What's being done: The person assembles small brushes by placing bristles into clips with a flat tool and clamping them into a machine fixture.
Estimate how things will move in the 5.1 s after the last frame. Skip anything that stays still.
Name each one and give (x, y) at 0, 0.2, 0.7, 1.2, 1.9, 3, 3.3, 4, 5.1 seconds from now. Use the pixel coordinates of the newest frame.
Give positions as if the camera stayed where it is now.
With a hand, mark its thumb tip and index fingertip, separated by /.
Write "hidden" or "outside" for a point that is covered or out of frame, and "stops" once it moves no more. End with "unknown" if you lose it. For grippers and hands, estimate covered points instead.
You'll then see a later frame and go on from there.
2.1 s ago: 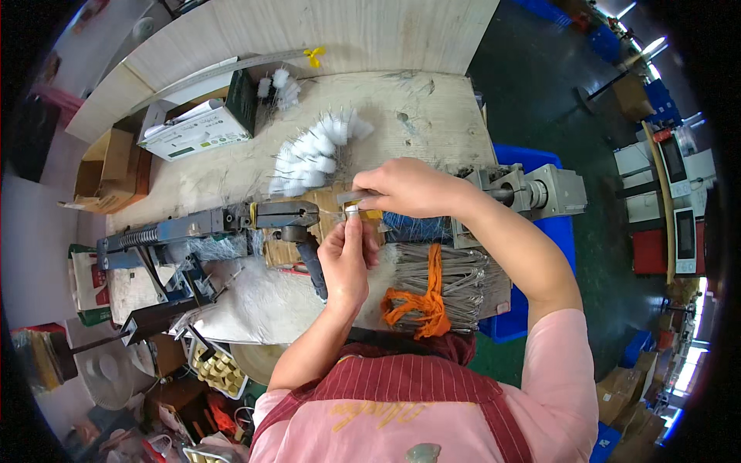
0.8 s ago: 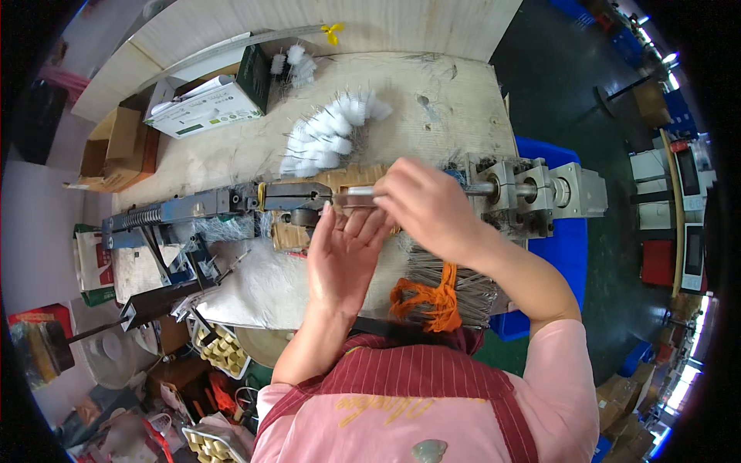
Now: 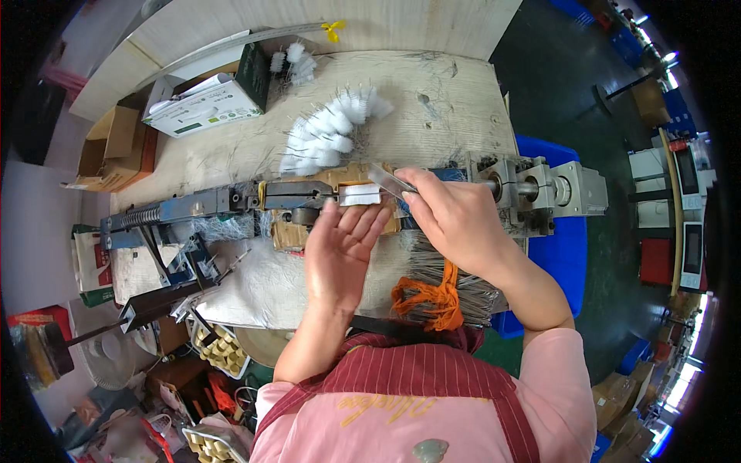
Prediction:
flat metal comb tool: (389, 182) (392, 182) (363, 221) (381, 178) hidden hidden (388, 194) (392, 113) hidden
metal clamp with dark wrapped lever: (303, 215) (303, 215) (303, 215) (303, 215) (303, 215) (324, 211) (321, 219) (291, 215) (315, 216)
small white bristle brush: (360, 194) (359, 196) (359, 195) (359, 195) (365, 192) (365, 192) (361, 195) (374, 103) (395, 119)
left hand: (328, 203)/(363, 193) (328, 206)/(363, 195) (318, 204)/(356, 192) (317, 204)/(359, 189) (350, 209)/(370, 197) (211, 344)/(210, 345) (368, 279)/(373, 258) (256, 260)/(264, 254) (386, 170)/(380, 164)
right hand: (412, 198)/(406, 174) (414, 199)/(411, 175) (390, 220)/(398, 209) (405, 202)/(407, 188) (407, 216)/(391, 182) (363, 280)/(382, 262) (414, 193)/(417, 186) (407, 130)/(411, 130) (447, 162)/(449, 158)

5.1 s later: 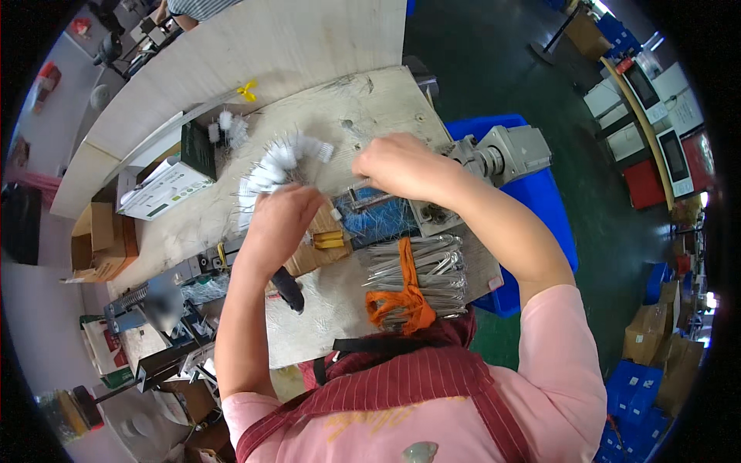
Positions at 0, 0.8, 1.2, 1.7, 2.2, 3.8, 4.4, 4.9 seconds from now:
flat metal comb tool: hidden (291, 223) (271, 229) (280, 256) (320, 250) (331, 228) (306, 215) (311, 214)
metal clamp with dark wrapped lever: (269, 260) (270, 261) (255, 264) (257, 264) (248, 263) stops
small white bristle brush: hidden hidden hidden hidden (282, 316) (302, 229) (301, 231) (294, 235)
left hand: (315, 203)/(311, 199) (300, 281)/(291, 277) (265, 301)/(254, 297) (337, 284)/(338, 298) (290, 315)/(289, 311) (307, 233)/(324, 241) (307, 234)/(324, 234) (266, 244)/(305, 223)
right hand: (371, 176)/(372, 172) (293, 242)/(296, 238) (289, 239)/(293, 230) (297, 245)/(296, 237) (335, 238)/(320, 226) (343, 224)/(340, 214) (322, 226)/(324, 216) (328, 220)/(322, 206)

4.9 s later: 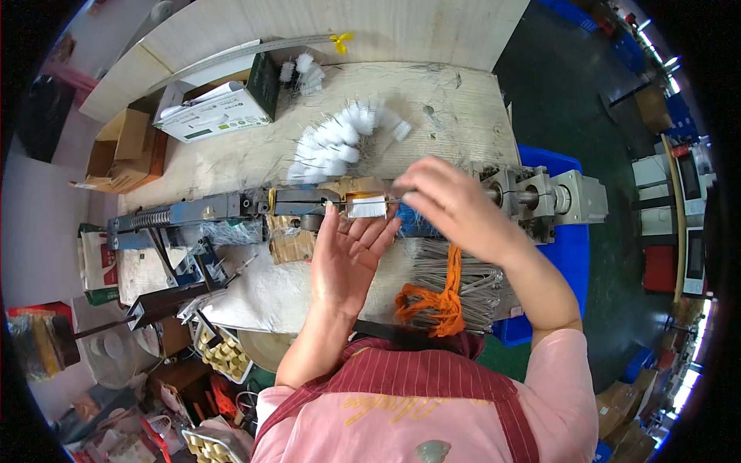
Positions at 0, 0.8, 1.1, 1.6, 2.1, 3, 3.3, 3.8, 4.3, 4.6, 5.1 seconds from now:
flat metal comb tool: (391, 191) (395, 189) (374, 199) (386, 232) (397, 263) (408, 300) (392, 213) (399, 127) (489, 261) (498, 265) (515, 269)
metal clamp with dark wrapped lever: (310, 221) (310, 221) (310, 221) (310, 221) (310, 221) (328, 218) (329, 218) (324, 227) stops
small white bristle brush: (368, 207) (369, 204) (364, 203) (374, 200) (374, 200) (374, 200) (376, 200) (384, 117) (400, 133) stops
left hand: (328, 205)/(371, 196) (333, 210)/(370, 203) (328, 209)/(365, 203) (360, 217)/(377, 206) (351, 292)/(366, 292) (319, 303)/(306, 288) (328, 288)/(326, 270) (295, 270)/(292, 257) (365, 247)/(373, 222) (375, 256)/(375, 228) (378, 257)/(387, 237)
right hand: (409, 203)/(406, 186) (418, 208)/(417, 191) (402, 235)/(391, 199) (409, 221)/(394, 188) (416, 274)/(408, 251) (402, 312)/(397, 267) (416, 206)/(419, 203) (405, 141)/(409, 149) (495, 269)/(502, 266) (496, 273)/(502, 268) (511, 276)/(520, 272)

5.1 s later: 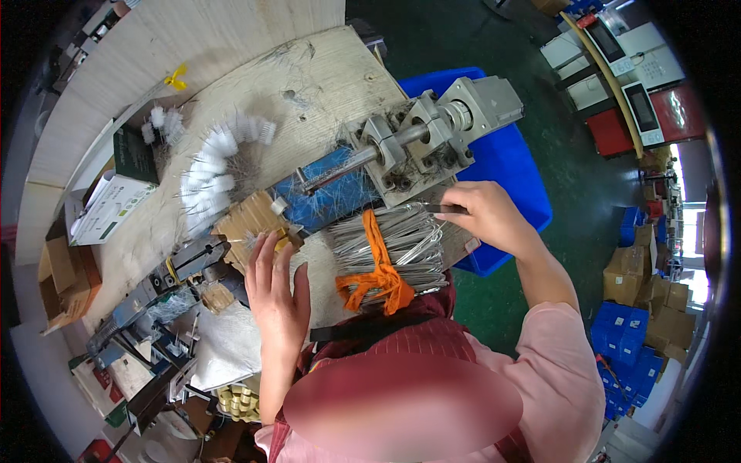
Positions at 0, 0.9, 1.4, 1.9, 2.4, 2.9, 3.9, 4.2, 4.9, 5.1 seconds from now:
flat metal comb tool: (442, 208) (281, 194) (233, 228) (226, 228) (278, 294) (274, 238) (320, 178) (302, 244) (255, 202) (253, 187)
metal clamp with dark wrapped lever: (217, 271) (217, 271) (221, 269) (193, 284) (214, 274) (204, 278) stops
small white bristle brush: hidden hidden hidden hidden hidden (217, 342) (277, 209) (251, 224) stops
yellow guide piece: (265, 242) (265, 242) (265, 242) (265, 242) (265, 242) (268, 235) (280, 211) (267, 222) (239, 247) (239, 247)
left hand: (294, 267)/(290, 245) (239, 233)/(236, 233) (243, 279)/(238, 275) (195, 323)/(209, 317) (305, 280)/(297, 283) (221, 336)/(232, 335) (283, 207)/(302, 216) (255, 224)/(277, 224) (262, 230)/(282, 225) (228, 237)/(264, 210)
right hand: (442, 218)/(450, 208) (303, 183)/(304, 172) (243, 235)/(254, 231) (240, 235)/(246, 225) (294, 286)/(292, 268) (286, 229)/(278, 218) (317, 187)/(310, 166) (313, 221)/(304, 210) (272, 216)/(271, 199) (266, 194)/(258, 176)

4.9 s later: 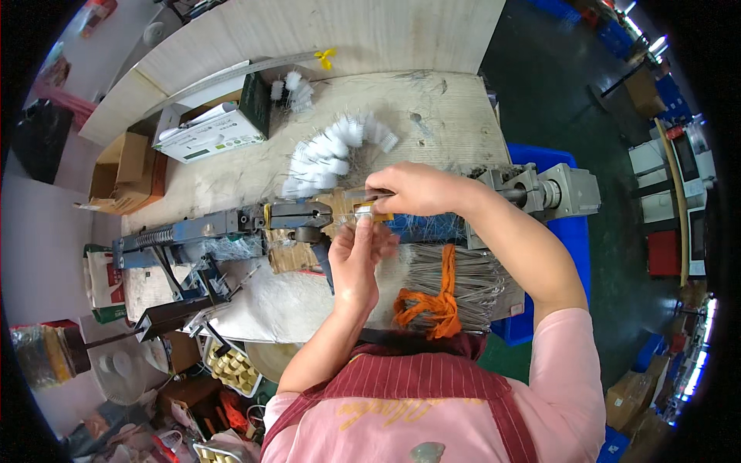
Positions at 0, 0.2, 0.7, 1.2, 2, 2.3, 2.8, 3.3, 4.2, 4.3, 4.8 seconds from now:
flat metal comb tool: (366, 194) (373, 181) (356, 217) (365, 206) (381, 229) (404, 280) (392, 250) (379, 220) (504, 266) (503, 271) (518, 253)
metal clamp with dark wrapped lever: (307, 234) (307, 234) (307, 234) (307, 234) (307, 234) (307, 234) (326, 227) (313, 231) (321, 238) stops
small white bristle brush: (364, 213) (366, 212) (356, 211) (353, 212) (363, 209) (363, 209) (363, 209) (364, 209) (389, 143) stops
left hand: (363, 220)/(379, 224) (335, 211)/(371, 204) (318, 221)/(354, 212) (318, 221)/(355, 210) (384, 248)/(378, 229) (231, 336)/(262, 340) (221, 352)/(217, 355) (275, 279)/(269, 273) outside outside (461, 257)/(452, 230)
right hand: (376, 212)/(379, 198) (382, 192)/(378, 174) (379, 229)/(384, 221) (393, 229)/(379, 201) (419, 243)/(404, 219) (403, 292)/(402, 274) (366, 290)/(379, 276) (402, 206)/(405, 202) (505, 276)/(514, 271) (501, 283)/(510, 273) (518, 240)/(524, 227)

